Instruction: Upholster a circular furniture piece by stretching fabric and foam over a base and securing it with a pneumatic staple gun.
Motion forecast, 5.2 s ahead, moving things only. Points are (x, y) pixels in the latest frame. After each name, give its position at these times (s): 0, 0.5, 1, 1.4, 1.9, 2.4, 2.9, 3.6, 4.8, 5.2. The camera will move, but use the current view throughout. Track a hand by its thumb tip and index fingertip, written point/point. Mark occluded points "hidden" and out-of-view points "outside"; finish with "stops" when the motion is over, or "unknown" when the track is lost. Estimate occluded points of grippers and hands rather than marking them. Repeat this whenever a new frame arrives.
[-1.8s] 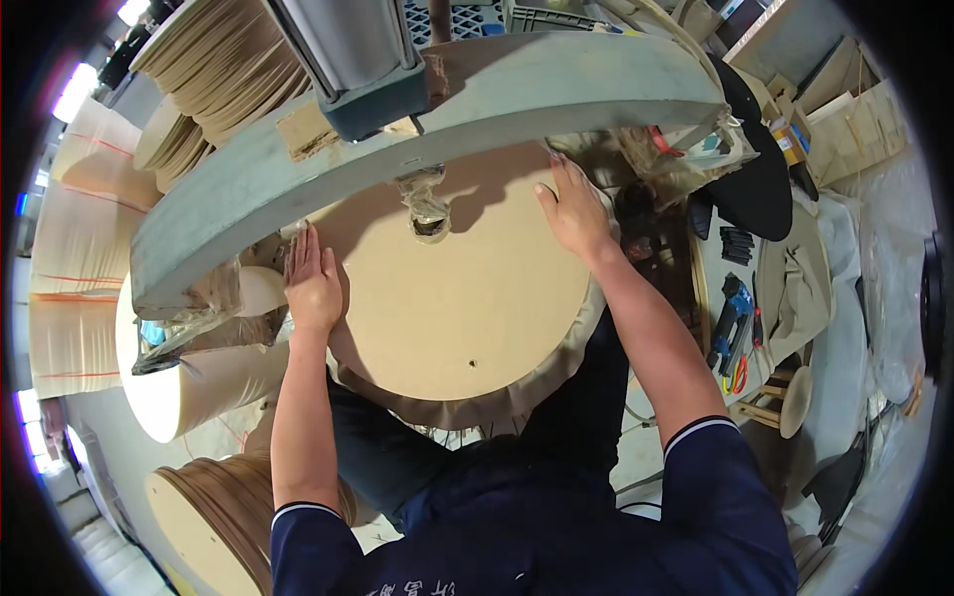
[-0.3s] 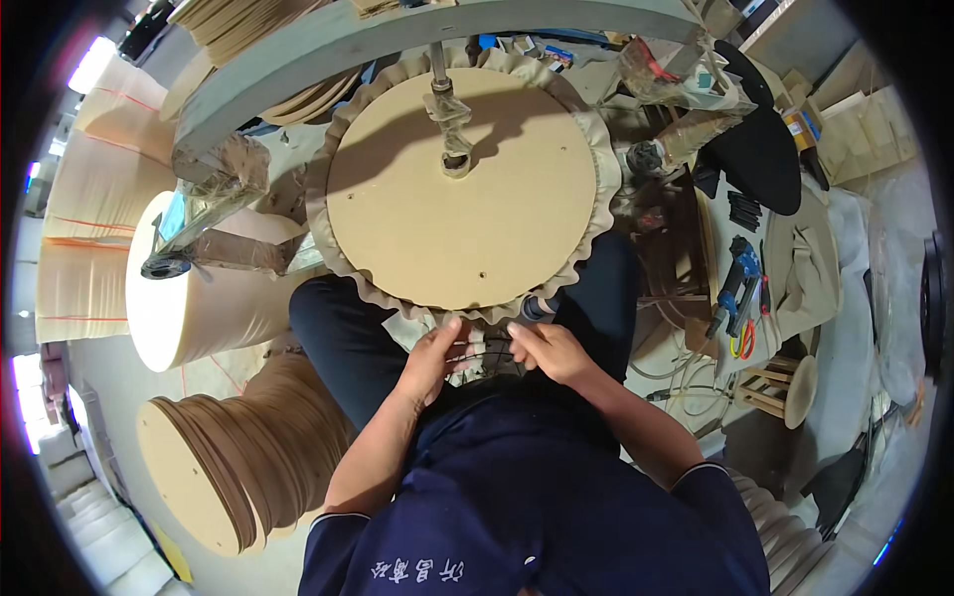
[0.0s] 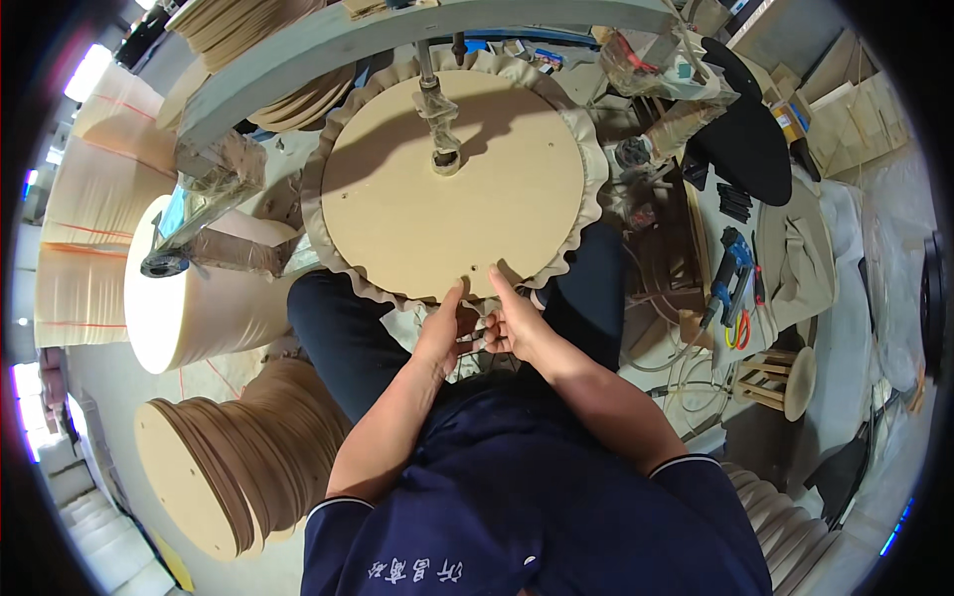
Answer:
left hand: (457, 281)/(476, 304) (450, 302)/(459, 326) (431, 305)/(441, 308) (460, 301)/(470, 311) (437, 303)/(449, 302) (439, 307)/(453, 314) (461, 295)/(475, 303) (438, 299)/(451, 297) (442, 301)/(460, 311) (419, 298)/(429, 296)
right hand: (489, 275)/(481, 317) (492, 291)/(492, 321) (502, 299)/(492, 330) (511, 284)/(515, 320) (510, 286)/(495, 315) (504, 300)/(506, 327) (517, 268)/(500, 281) (522, 288)/(491, 303) (513, 291)/(506, 314) (509, 297)/(494, 320)

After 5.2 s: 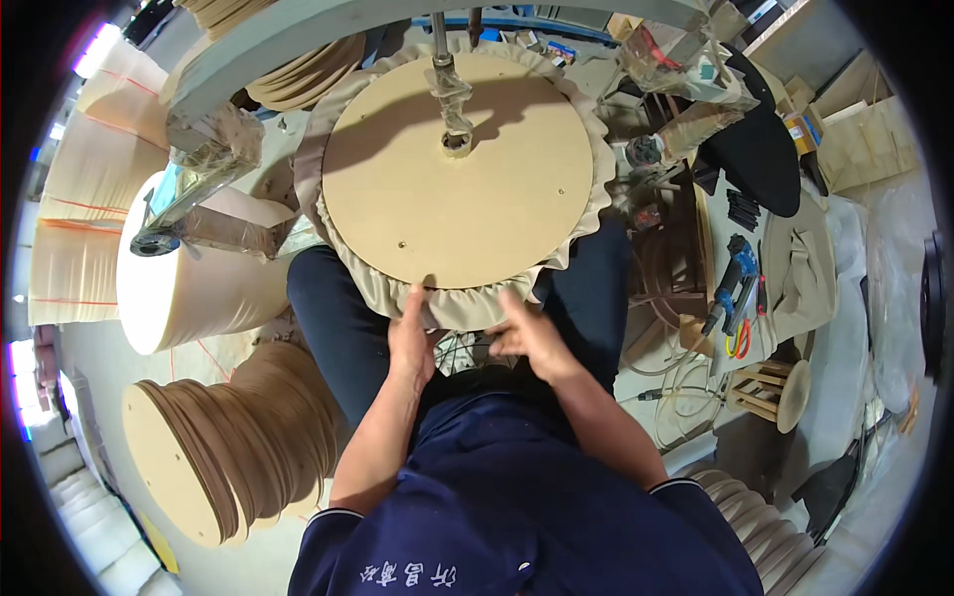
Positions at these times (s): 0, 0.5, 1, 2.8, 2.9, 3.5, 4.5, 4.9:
beige fabric cover: (464, 307) (468, 302) (495, 300) (484, 300) (484, 301) (491, 302) (479, 304) (454, 305)
left hand: (415, 286)/(426, 285) (427, 292)/(446, 309) (470, 291)/(478, 298) (452, 287)/(468, 299) (449, 288)/(465, 299) (456, 287)/(465, 292) (449, 288)/(465, 309) (415, 299)/(430, 315)
right hand: (509, 290)/(491, 313) (503, 297)/(492, 324) (530, 261)/(514, 280) (512, 279)/(503, 300) (510, 279)/(502, 301) (516, 271)/(500, 293) (512, 277)/(498, 299) (487, 312)/(482, 348)

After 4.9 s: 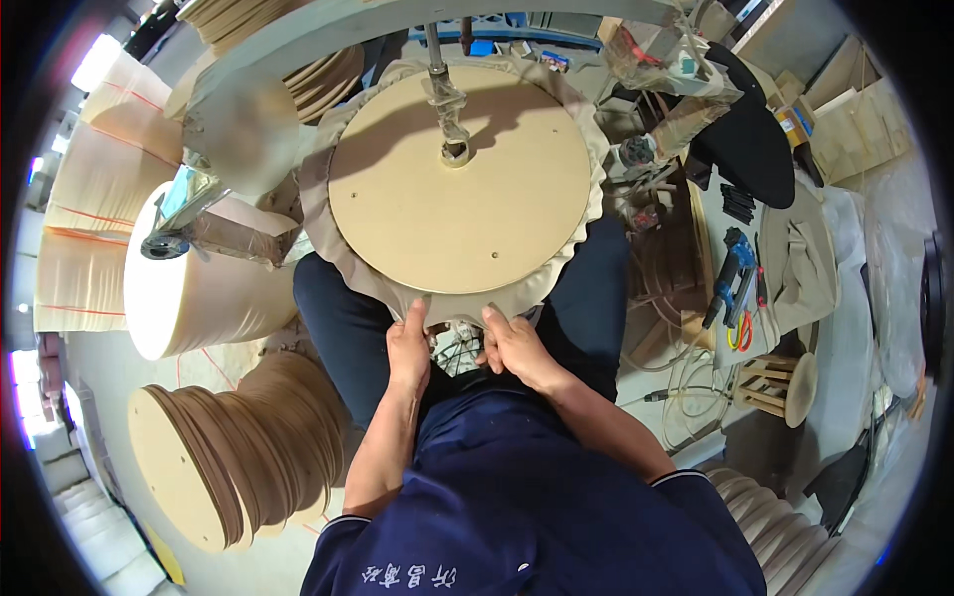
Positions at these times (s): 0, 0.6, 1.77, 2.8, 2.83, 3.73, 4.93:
beige fabric cover: (456, 305) (472, 306) (466, 303) (459, 313) (458, 313) (459, 314) (488, 302)
left hand: (418, 300)/(433, 316) (438, 296)/(453, 318) (424, 305)/(442, 316) (423, 300)/(437, 305) (425, 297)/(436, 301) (416, 292)/(425, 293) (461, 293)/(475, 311)
right hand: (488, 311)/(485, 346) (505, 286)/(491, 306) (496, 309)/(496, 348) (497, 305)/(486, 338) (498, 303)/(484, 334) (494, 308)/(484, 337) (523, 273)/(506, 292)

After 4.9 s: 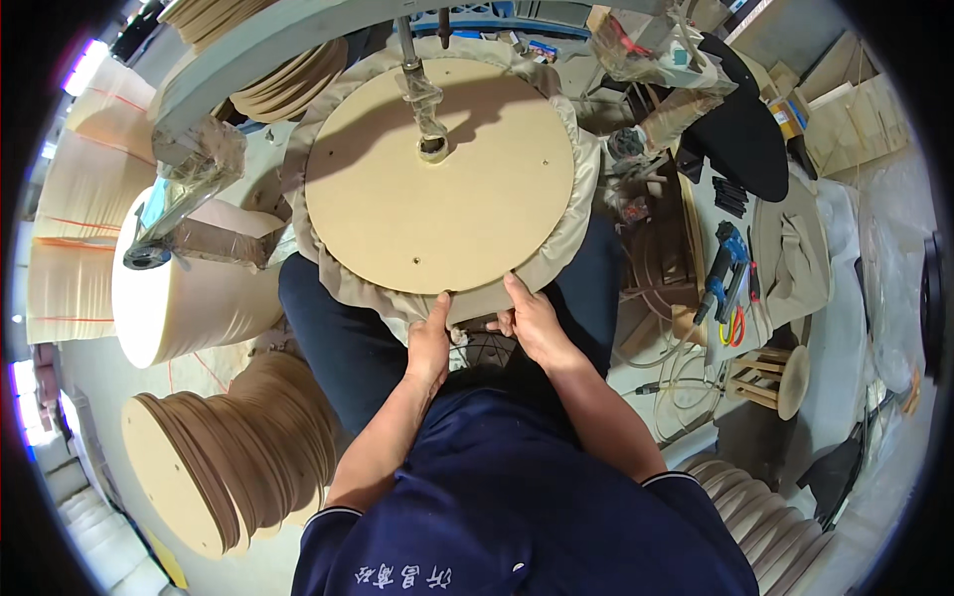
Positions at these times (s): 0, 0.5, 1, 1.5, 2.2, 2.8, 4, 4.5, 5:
beige fabric cover: (474, 302) (438, 310) (461, 301) (451, 303) (470, 306) (470, 306) (499, 294) (479, 272) (473, 266)
left hand: (445, 295)/(460, 311) (394, 298)/(403, 300) (417, 292)/(434, 297) (403, 303)/(417, 322) (384, 315)/(397, 333) (185, 209)/(182, 172) (483, 319)/(490, 283) (462, 261)/(459, 259) (469, 256)/(460, 258)
right hand: (508, 273)/(492, 293) (480, 307)/(465, 327) (508, 272)/(497, 297) (520, 267)/(505, 269) (606, 259)/(602, 267) (582, 274)/(608, 262) (637, 205)/(641, 206) (593, 323)/(595, 318) (670, 293)/(673, 291)

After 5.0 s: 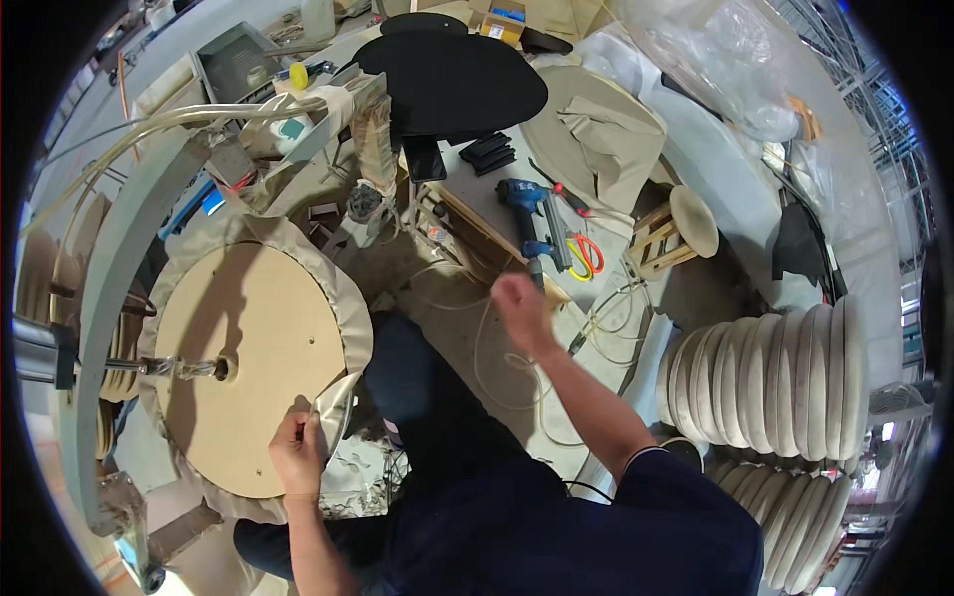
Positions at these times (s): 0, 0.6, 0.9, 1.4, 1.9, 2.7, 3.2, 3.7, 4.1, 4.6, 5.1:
beige fabric cover: (335, 405) (353, 374) (352, 366) (351, 356) (351, 341) (347, 352) (345, 349) (351, 356) (343, 340) (351, 362) (350, 348)
blue pneumatic staple gun: (531, 216) (540, 202) (468, 283) (348, 396) (365, 379) (343, 405) (371, 389) (359, 408) (335, 400) (363, 413) (340, 412)
left hand: (313, 418)/(310, 423) (322, 396)/(319, 403) (323, 389)/(319, 395) (322, 377)/(322, 385) (337, 393)/(325, 365) (327, 386)/(320, 394) (336, 405)/(331, 386) (329, 395)/(319, 405) (322, 382)/(319, 388) (331, 411)/(327, 405) (324, 392)/(319, 400)
right hand: (496, 291)/(501, 283) (533, 206)/(538, 209) (473, 286)/(480, 287) (374, 407)/(386, 386) (385, 385)/(403, 384) (370, 416)/(373, 394) (392, 397)/(410, 394) (383, 420)/(395, 402) (361, 414)/(368, 392) (389, 426)/(403, 408) (368, 424)/(371, 400)

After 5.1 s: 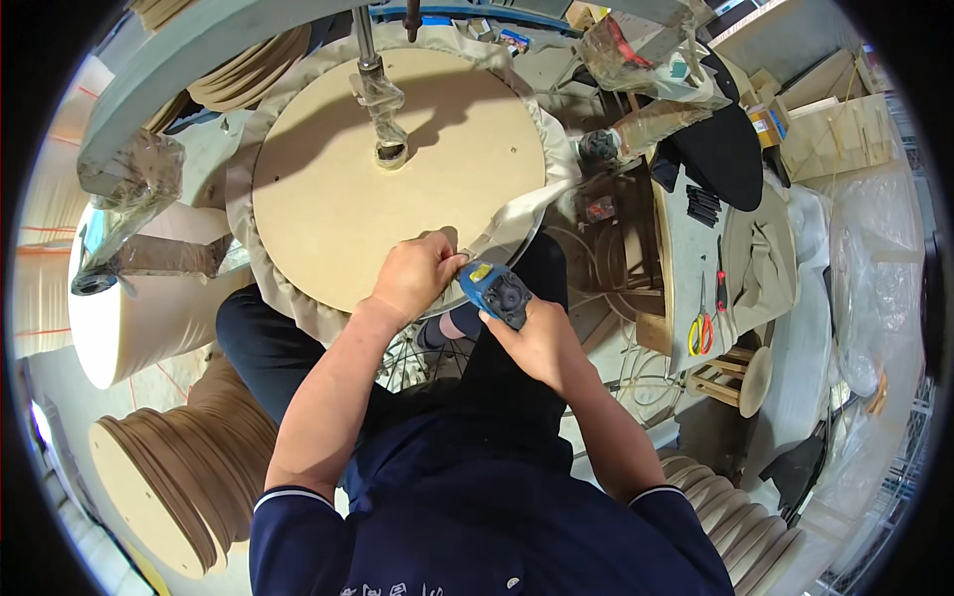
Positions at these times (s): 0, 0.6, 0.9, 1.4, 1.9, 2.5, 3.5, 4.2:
beige fabric cover: (492, 241) (491, 252) (483, 256) (501, 238) (486, 256) (503, 235) (492, 246) (482, 259)
blue pneumatic staple gun: (496, 292) (533, 307) (511, 312) (517, 288) (519, 312) (520, 286) (505, 296) (517, 314)
left hand: (462, 259)/(446, 261) (449, 289)/(462, 270) (459, 273)/(442, 271) (477, 262)/(468, 251) (460, 275)/(446, 270) (478, 258)/(471, 245) (471, 264)/(454, 261) (455, 275)/(447, 271)
right hand: (489, 320)/(502, 301) (521, 331)/(535, 340) (503, 341)/(512, 321) (507, 314)/(519, 309) (509, 344)/(520, 324) (511, 314)/(520, 304) (496, 326)/(508, 308) (505, 345)/(518, 324)

